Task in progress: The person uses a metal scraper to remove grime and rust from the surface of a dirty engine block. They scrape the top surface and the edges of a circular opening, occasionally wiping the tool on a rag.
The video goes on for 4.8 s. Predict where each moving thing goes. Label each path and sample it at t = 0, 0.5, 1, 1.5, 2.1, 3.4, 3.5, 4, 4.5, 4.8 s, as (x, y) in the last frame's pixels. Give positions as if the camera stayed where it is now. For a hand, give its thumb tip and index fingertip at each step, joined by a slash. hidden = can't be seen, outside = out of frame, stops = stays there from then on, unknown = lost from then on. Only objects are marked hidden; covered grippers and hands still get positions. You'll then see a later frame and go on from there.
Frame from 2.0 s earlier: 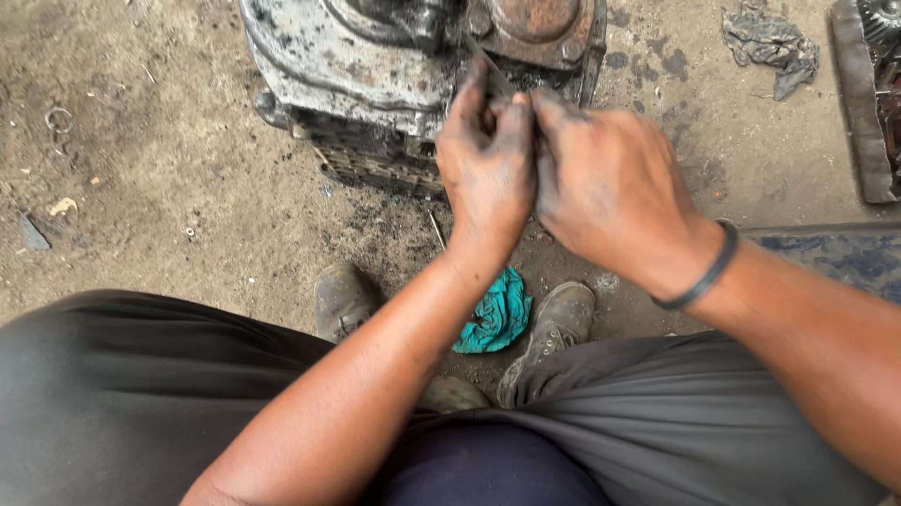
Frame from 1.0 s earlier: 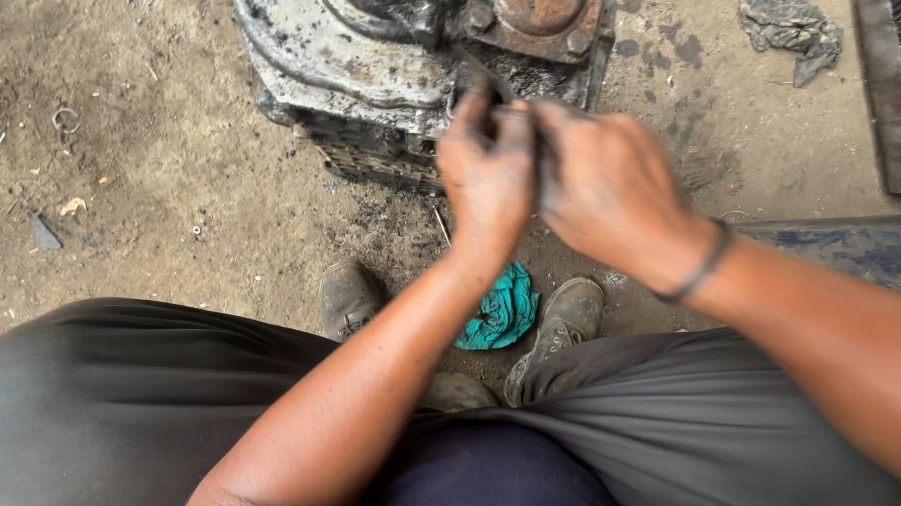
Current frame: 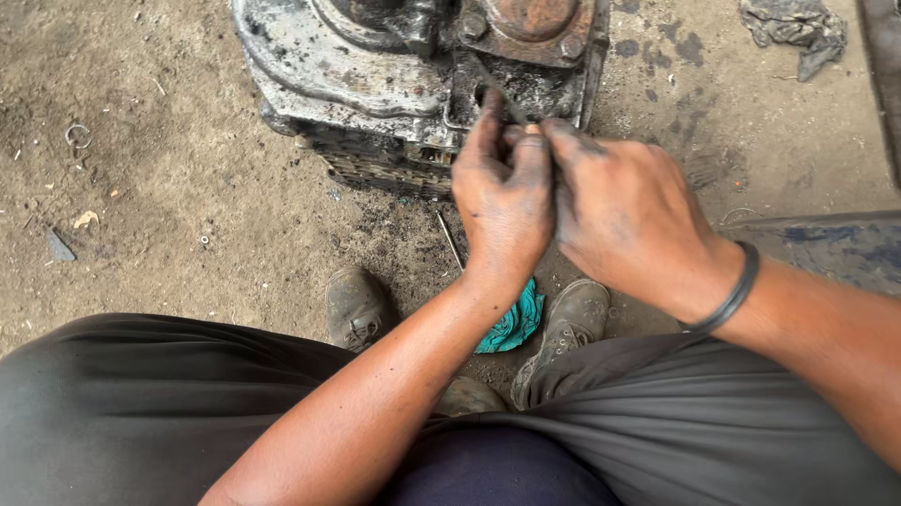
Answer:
thin metal scraper blade: (512, 107) (501, 99) (497, 80) (505, 88) (499, 92) (503, 87) (504, 78) (530, 97) (530, 99) (543, 108)
left hand: (529, 137)/(489, 91) (526, 127)/(490, 82) (510, 105)/(473, 63) (525, 107)/(480, 65) (515, 115)/(477, 73) (520, 95)/(499, 74) (517, 98)/(501, 76) (546, 121)/(509, 85) (538, 117)/(505, 82) (556, 112)/(523, 73)
right hand: (548, 178)/(544, 133) (543, 171)/(538, 125) (540, 157)/(534, 102) (549, 167)/(530, 121) (535, 158)/(528, 127) (549, 131)/(538, 104) (553, 130)/(542, 107) (580, 150)/(568, 110) (566, 138)/(569, 134) (584, 151)/(565, 125)

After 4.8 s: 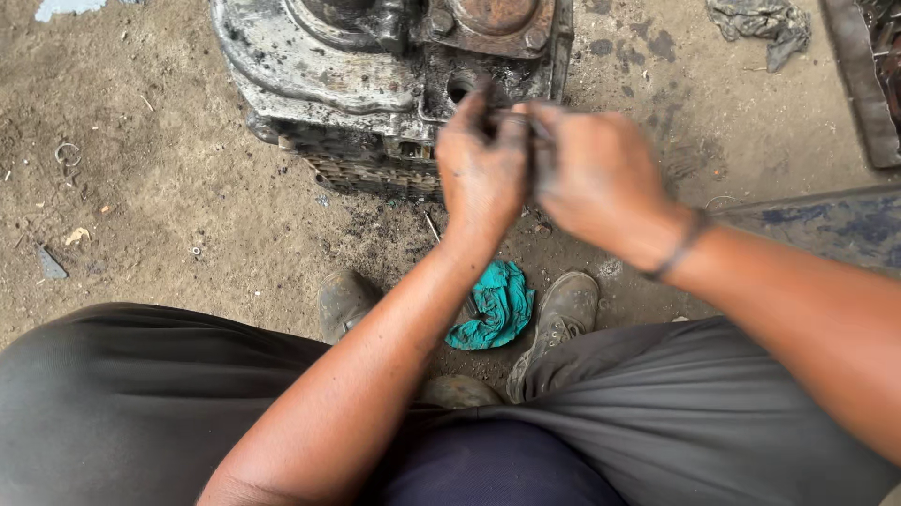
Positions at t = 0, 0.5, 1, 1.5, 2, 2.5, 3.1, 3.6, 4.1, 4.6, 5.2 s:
thin metal scraper blade: (503, 101) (500, 91) (494, 69) (502, 65) (496, 72) (523, 79) (507, 77) (512, 74) (524, 74) (528, 72) (530, 70)
left hand: (516, 104)/(484, 69) (513, 98)/(477, 72) (504, 79)/(467, 55) (514, 92)/(483, 70) (509, 98)/(478, 66) (525, 107)/(515, 69) (513, 109)/(515, 63) (519, 109)/(525, 69) (528, 121)/(542, 91) (542, 95)/(512, 60) (537, 116)/(523, 71)
right hand: (543, 139)/(524, 116) (535, 119)/(519, 93) (528, 97)/(527, 84) (542, 113)/(560, 120) (534, 107)/(545, 98) (540, 131)/(555, 128) (535, 136)/(535, 111) (527, 122)/(536, 117) (546, 137)/(557, 126) (557, 108)/(580, 119) (553, 125)/(574, 132)

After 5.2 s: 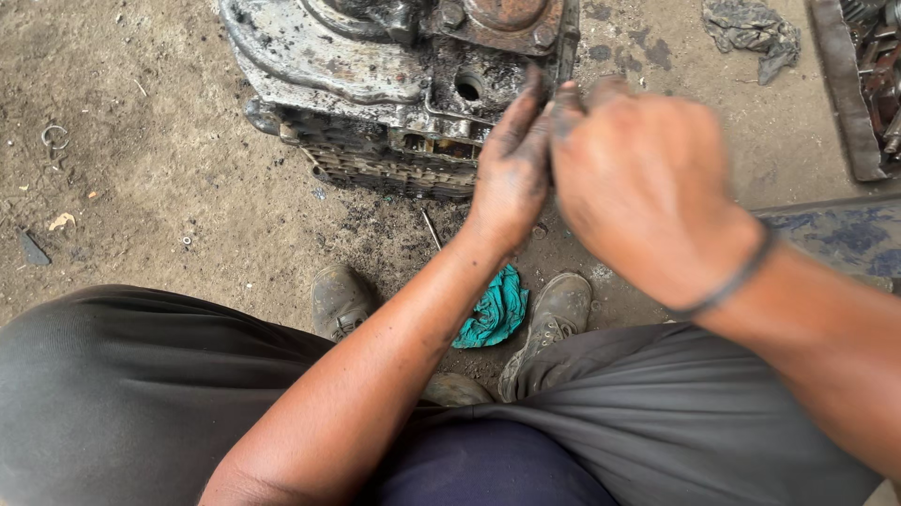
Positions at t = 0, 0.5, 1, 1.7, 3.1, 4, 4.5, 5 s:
thin metal scraper blade: (549, 77) (549, 89) (545, 84) (543, 78) (538, 90) (544, 96) (552, 88) (559, 80)
left hand: (551, 123)/(538, 78) (552, 124)/(550, 83) (545, 126)/(538, 81) (556, 112)/(538, 78) (533, 141)/(536, 82) (523, 135)/(537, 97) (593, 178)/(541, 98) (609, 157)/(550, 74)
right hand: (573, 132)/(592, 140) (557, 159)/(565, 134) (550, 173)/(558, 145) (569, 162)/(580, 102) (492, 200)/(547, 214) (471, 207)/(534, 218) (514, 185)/(574, 203) (569, 104)/(605, 155)

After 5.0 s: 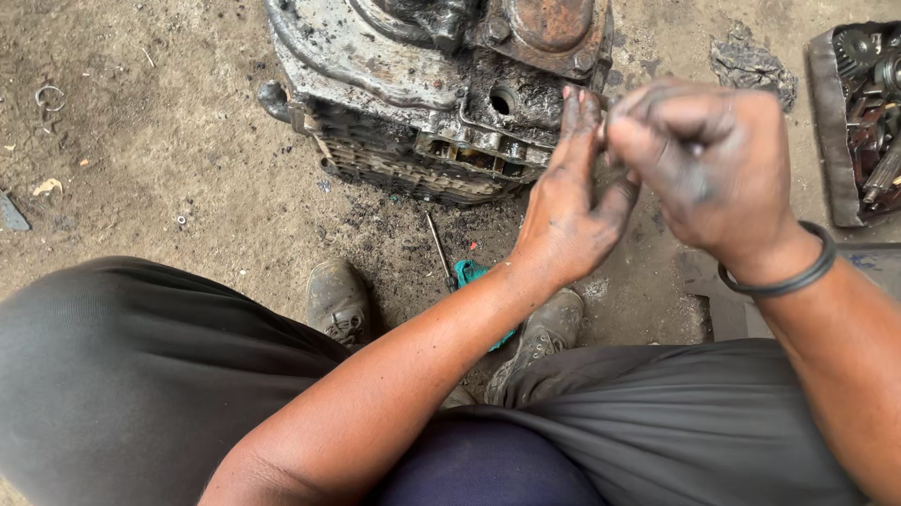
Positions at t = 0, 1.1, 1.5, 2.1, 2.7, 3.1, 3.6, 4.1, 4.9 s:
thin metal scraper blade: (597, 98) (594, 95) (600, 100) (595, 88) (606, 85) (590, 74) (610, 70) (606, 75) (622, 66)
left hand: (629, 177)/(580, 91) (614, 187)/(571, 91) (617, 199)/(578, 83) (639, 212)/(579, 82) (644, 212)/(577, 78) (642, 208)/(563, 86) (648, 212)/(578, 79) (653, 203)/(589, 67) (623, 192)/(619, 168)
right hand: (614, 123)/(639, 174) (572, 165)/(618, 191) (599, 138)/(660, 170) (619, 121)/(654, 161) (628, 106)/(640, 151) (600, 118)/(604, 132) (691, 5)/(656, 105) (701, 10)/(673, 75) (704, 31)/(678, 86)

